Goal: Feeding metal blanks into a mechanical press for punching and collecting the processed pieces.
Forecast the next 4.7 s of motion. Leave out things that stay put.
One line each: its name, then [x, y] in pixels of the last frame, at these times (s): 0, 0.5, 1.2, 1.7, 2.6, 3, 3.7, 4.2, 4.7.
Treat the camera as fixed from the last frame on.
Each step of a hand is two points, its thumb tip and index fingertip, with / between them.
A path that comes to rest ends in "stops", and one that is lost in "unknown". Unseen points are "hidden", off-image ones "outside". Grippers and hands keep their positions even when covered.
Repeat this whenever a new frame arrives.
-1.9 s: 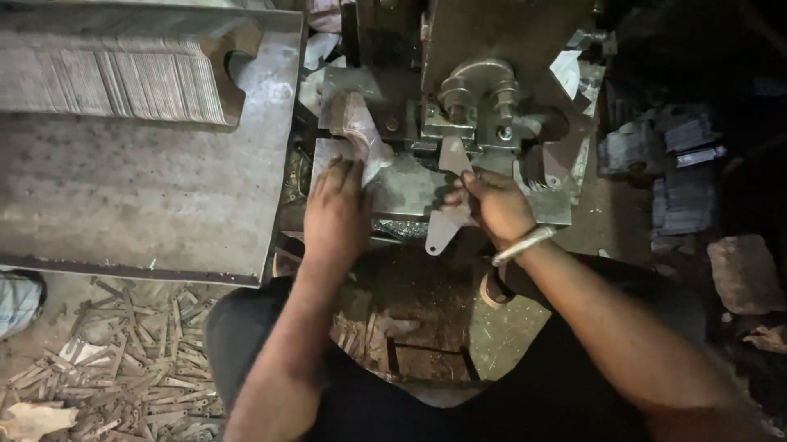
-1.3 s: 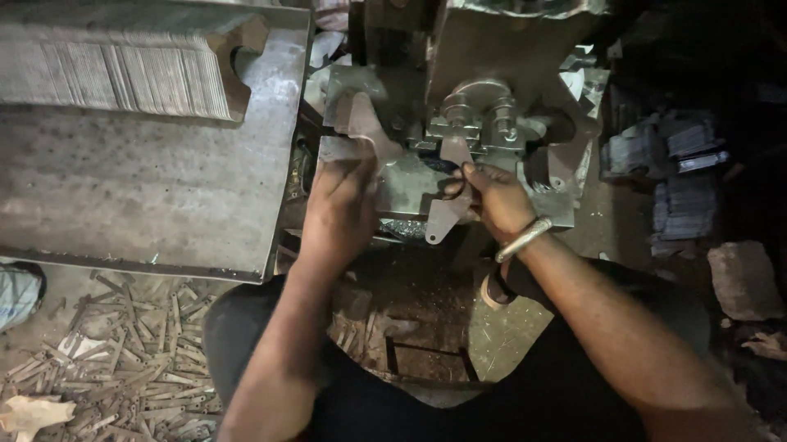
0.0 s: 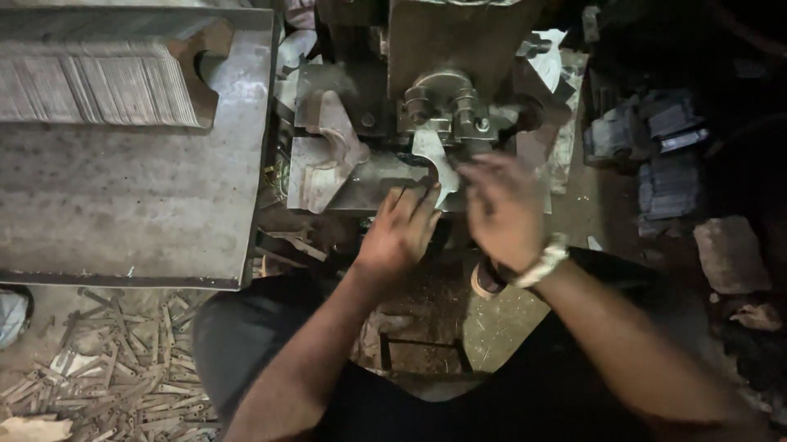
flat notched metal blank: [439, 169] [435, 199] [436, 178] [458, 197] [552, 126] [546, 113] stops
flat notched metal blank: [343, 150] [343, 150] [339, 139] [412, 178] [444, 171] [442, 167] [442, 197] [438, 182] [459, 205]
flat notched metal blank: hidden hidden hidden hidden [346, 146] [346, 146] [346, 146] [346, 139] [441, 173]
left hand: [438, 217]/[438, 187] [389, 208]/[386, 176] [349, 182]/[337, 157] [377, 217]/[393, 185] [440, 221]/[443, 188] [442, 220]/[443, 188] [351, 185]/[332, 150] [345, 179]/[338, 149] [422, 225]/[435, 194]
right hand: [479, 187]/[468, 163] [447, 216]/[447, 216] [444, 152]/[432, 162] [471, 182]/[462, 185] [565, 114]/[568, 111] [535, 146]/[534, 131] [444, 187]/[437, 196] [443, 154]/[433, 165] [472, 179]/[467, 176]

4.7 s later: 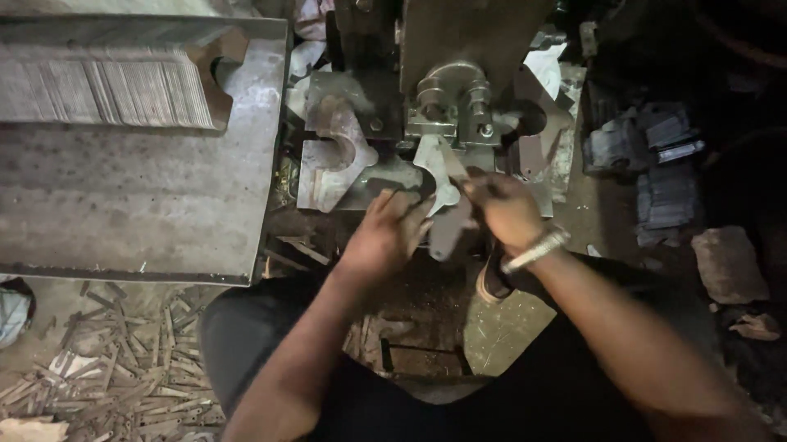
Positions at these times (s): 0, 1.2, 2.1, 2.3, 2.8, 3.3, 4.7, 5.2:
flat notched metal blank: [457, 211] [545, 127] [545, 127] [545, 127] [545, 127] hidden hidden hidden
flat notched metal blank: [439, 179] [437, 175] [436, 188] [439, 188] [516, 192] [540, 130] [548, 124] [548, 124]
flat notched metal blank: [352, 152] [352, 152] [352, 152] [352, 150] [444, 174] [441, 175] [436, 187] [451, 207]
flat notched metal blank: hidden hidden hidden hidden [349, 154] [349, 154] [350, 144] [436, 181]
left hand: [421, 230]/[434, 199] [439, 225]/[435, 199] [346, 186]/[339, 163] [355, 186]/[350, 158] [442, 223]/[441, 195] [440, 222]/[438, 193] [342, 185]/[339, 158] [421, 235]/[423, 209]
right hand: [470, 185]/[465, 183] [448, 213]/[432, 177] [443, 161]/[434, 173] [447, 164]/[437, 173] [531, 180]/[528, 174] [557, 117]/[565, 103] [445, 160]/[436, 171] [466, 180]/[460, 182]

